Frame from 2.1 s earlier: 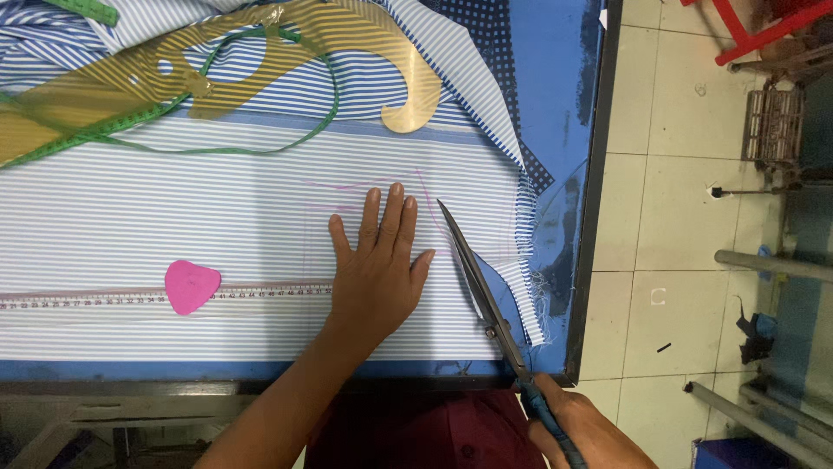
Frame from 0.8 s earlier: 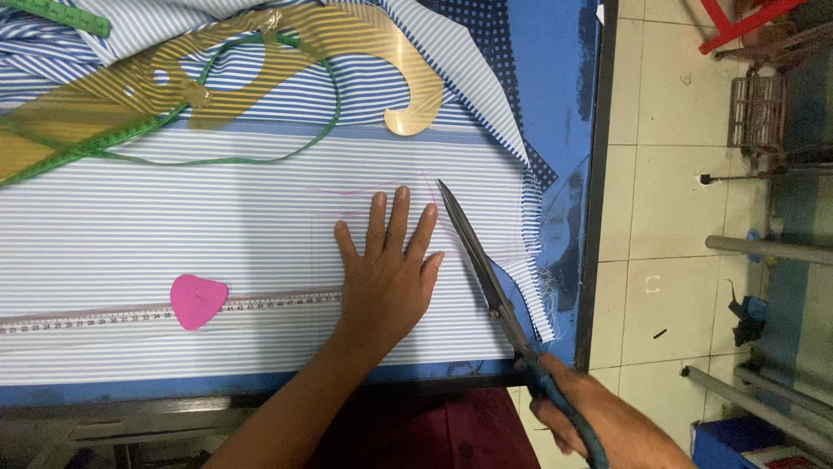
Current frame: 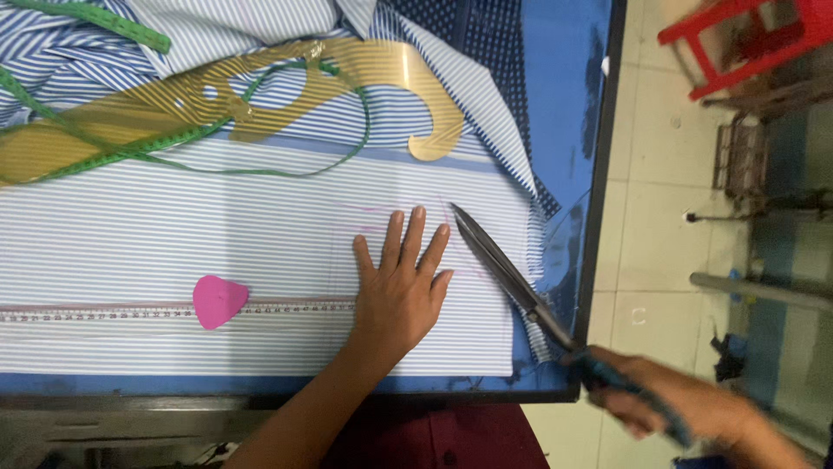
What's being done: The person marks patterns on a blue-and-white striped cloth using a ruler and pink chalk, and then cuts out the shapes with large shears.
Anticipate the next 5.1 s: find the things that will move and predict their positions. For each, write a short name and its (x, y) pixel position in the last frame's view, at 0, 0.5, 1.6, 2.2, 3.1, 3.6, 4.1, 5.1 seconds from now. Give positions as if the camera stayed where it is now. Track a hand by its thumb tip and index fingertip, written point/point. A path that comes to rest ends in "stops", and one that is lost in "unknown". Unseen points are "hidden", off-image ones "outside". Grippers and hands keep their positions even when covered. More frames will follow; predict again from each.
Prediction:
large shears with blue handles: (549, 320) (571, 190) (531, 187) (531, 185) (494, 217) (491, 223) (513, 243) (442, 422)
large blue-and-white striped cloth: (260, 212) (254, 212) (223, 229) (219, 234) (218, 232) (215, 237) (210, 230) (137, 207)
left hand: (451, 271)/(447, 228) (452, 272)/(451, 231) (451, 274)/(449, 231) (451, 276)/(446, 230) (378, 259)/(338, 226) (386, 263)/(350, 230) (392, 284)/(369, 245) (243, 359)/(262, 289)
right hand: (592, 393)/(561, 370) (644, 208)/(601, 207) (606, 197)/(565, 188) (605, 187)/(588, 198) (565, 246)/(551, 233) (560, 256)/(553, 243) (571, 290)/(560, 277) outside

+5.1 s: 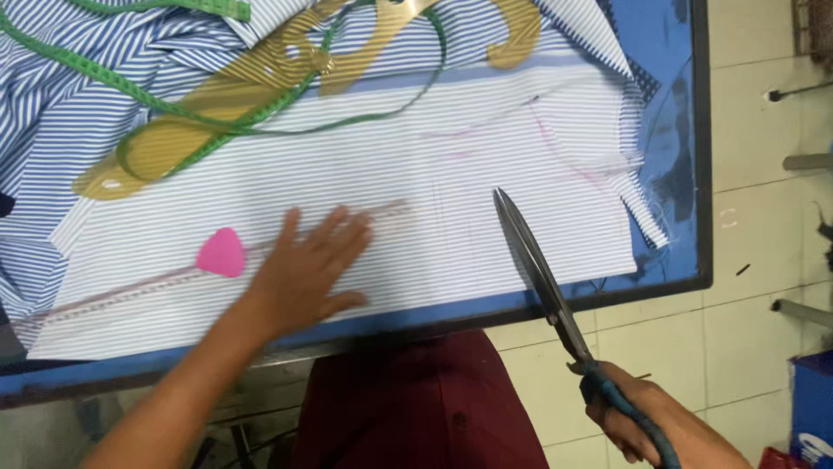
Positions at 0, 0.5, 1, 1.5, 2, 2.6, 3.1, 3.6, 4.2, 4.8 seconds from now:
large shears with blue handles: (568, 326) (465, 311) (475, 397) (468, 421) (457, 391) (460, 390) (454, 357) (454, 342) (452, 321) (448, 300)
large blue-and-white striped cloth: (247, 176) (230, 181) (230, 181) (231, 181) (237, 179) (234, 177) (229, 176) (224, 168) (219, 165) (214, 166)
left hand: (368, 300)/(370, 231) (398, 311)/(405, 291) (411, 317)/(416, 299) (431, 303)/(432, 302) (433, 300)/(433, 308) (431, 304)/(436, 310) (430, 307)/(435, 310) (431, 301)/(432, 309) (427, 304)/(427, 310) (421, 307)/(422, 312)
right hand: (596, 396)/(569, 389) (472, 394)/(470, 394) outside/(462, 445) outside/(470, 467) outside/(451, 427) outside/(458, 446) (446, 439)/(439, 415) (444, 420)/(440, 417) (447, 396)/(442, 388) (444, 372)/(444, 366)

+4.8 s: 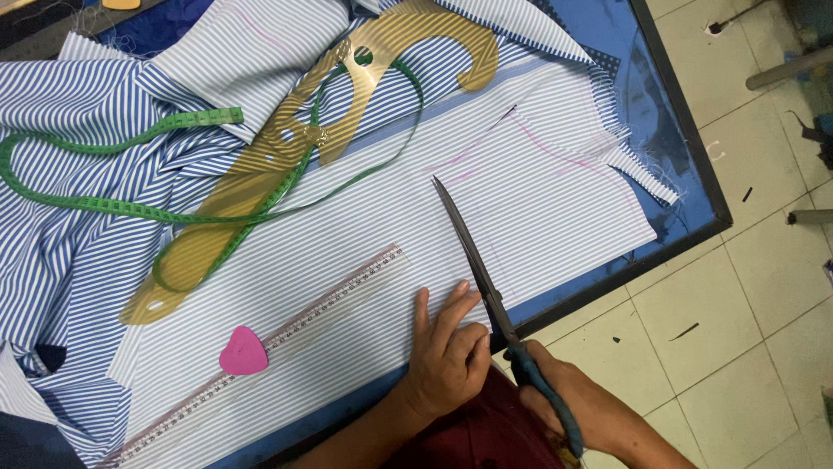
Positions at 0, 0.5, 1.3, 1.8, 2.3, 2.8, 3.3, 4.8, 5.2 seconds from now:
large shears with blue handles: (500, 315) (494, 305) (550, 366) (599, 374) (638, 381) (708, 376) (686, 359) (666, 297) (699, 187)
large blue-and-white striped cloth: (260, 258) (260, 259) (267, 244) (309, 200) (328, 140) (399, 123) (399, 123) (339, 126) (302, 172)
striped sleeve-shaped fabric piece: hidden hidden (552, 211) (552, 211) (552, 211) (527, 199) (524, 203) (537, 221) (537, 221)
yellow French curve ruler: (277, 151) (277, 151) (277, 151) (292, 133) (283, 116) (288, 107) (288, 107) (288, 107) (283, 142)
green measuring tape: (241, 219) (241, 219) (241, 219) (257, 221) (280, 209) (408, 83) (408, 83) (408, 83) (267, 200)
left hand: (481, 329)/(485, 334) (482, 332)/(484, 335) (388, 235)/(333, 194) (531, 106)/(526, 70) (489, 57)/(471, 6) (645, 217)/(663, 216) (632, 218)/(675, 218) (611, 133)/(602, 84) outside
right hand: (520, 386)/(518, 380) (515, 378)/(509, 370) (596, 437)/(556, 406) unknown

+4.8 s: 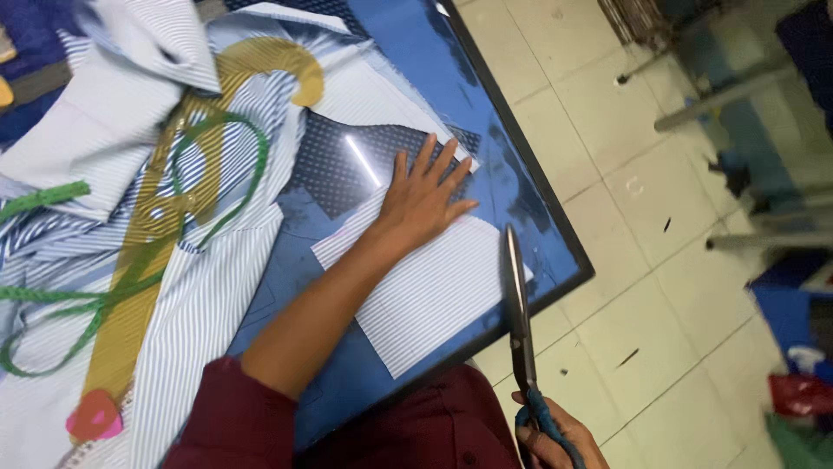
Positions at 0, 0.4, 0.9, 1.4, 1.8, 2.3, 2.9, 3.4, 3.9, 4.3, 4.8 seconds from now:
large shears with blue handles: (523, 352) (532, 254) (451, 95) (440, 86) (447, 90) stops
large blue-and-white striped cloth: (176, 221) (156, 259) (170, 290) stops
striped sleeve-shaped fabric piece: (423, 284) (423, 284) (418, 270) (418, 274) (422, 274) (418, 282) (423, 262) (374, 282) (381, 232) (359, 228) (365, 249)
yellow French curve ruler: (163, 202) (155, 223) (144, 225) stops
left hand: (473, 201)/(465, 158) (372, 88)/(354, 50) (370, 217)/(352, 195) (380, 216)/(370, 191) (379, 209)/(370, 193) (442, 353)/(442, 352) (441, 202)/(434, 205) (258, 187)/(237, 191) (292, 184)/(255, 153) (450, 258)/(426, 223) (450, 307)/(434, 264)
right hand: (520, 425)/(510, 398) (544, 309)/(551, 309) (474, 162)/(477, 117) (478, 163)/(476, 127) (497, 199)/(499, 176) (496, 313)/(471, 235) (444, 309)/(446, 290) (491, 277)/(498, 266) (501, 225)/(499, 199) (469, 291)/(461, 274) (484, 279)/(478, 268)

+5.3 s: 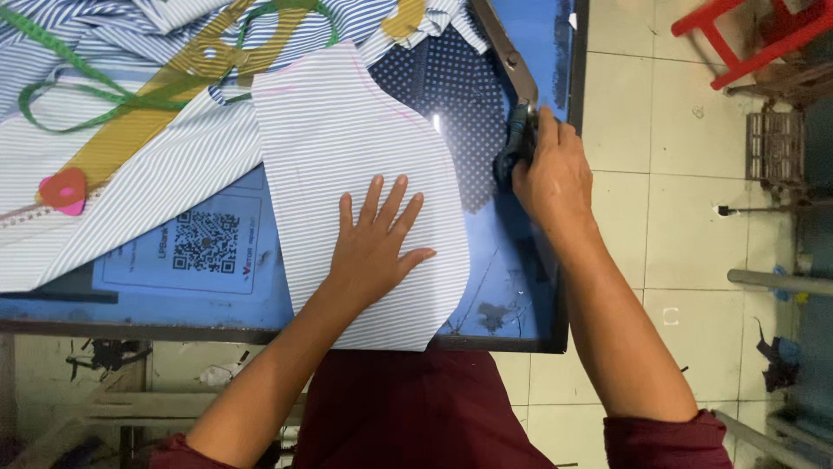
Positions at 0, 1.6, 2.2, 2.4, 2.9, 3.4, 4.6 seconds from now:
large shears with blue handles: (525, 89) (498, 396) (481, 354) (479, 349) (480, 346) (489, 349) (489, 313)
left hand: (433, 252)/(420, 197) (452, 283)/(455, 276) stops
right hand: (524, 166)/(544, 112) outside/(500, 453) (484, 441)/(482, 405) (485, 440)/(480, 405) (485, 435)/(484, 400) (499, 438)/(495, 406) (505, 402)/(498, 378)

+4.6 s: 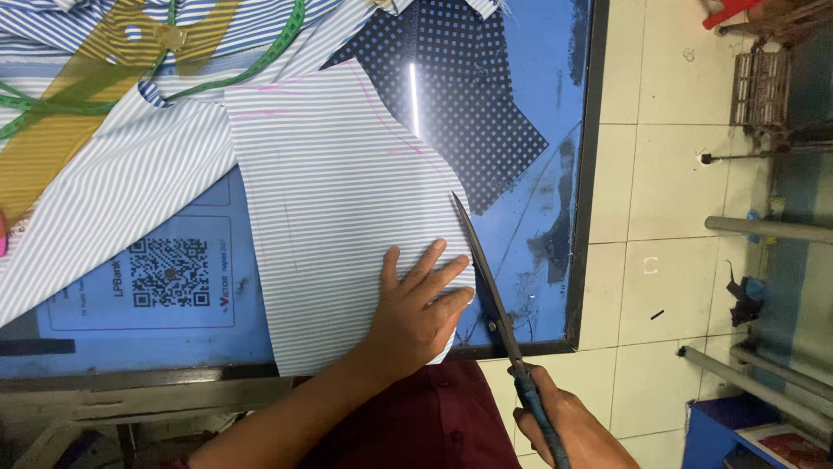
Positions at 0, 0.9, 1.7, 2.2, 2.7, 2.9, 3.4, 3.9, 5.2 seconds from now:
large shears with blue handles: (505, 328) (513, 305) (541, 289) (542, 284) (537, 280) (518, 262) (517, 256) (531, 253) (492, 258)
left hand: (463, 301)/(469, 298) (461, 301)/(468, 299) (458, 301)/(464, 299) (472, 263)/(447, 241) (448, 244)/(448, 250) (447, 243)/(445, 253) (449, 244)/(445, 254) (448, 245)/(445, 254) (438, 258)/(438, 255)
right hand: (522, 413)/(511, 384) (535, 381)/(538, 380) (595, 362)/(573, 360) (591, 359)/(580, 363) (577, 354)/(570, 346) (559, 333)/(544, 319) (558, 326)/(554, 313) (609, 332)/(569, 316) (530, 333)/(504, 314)

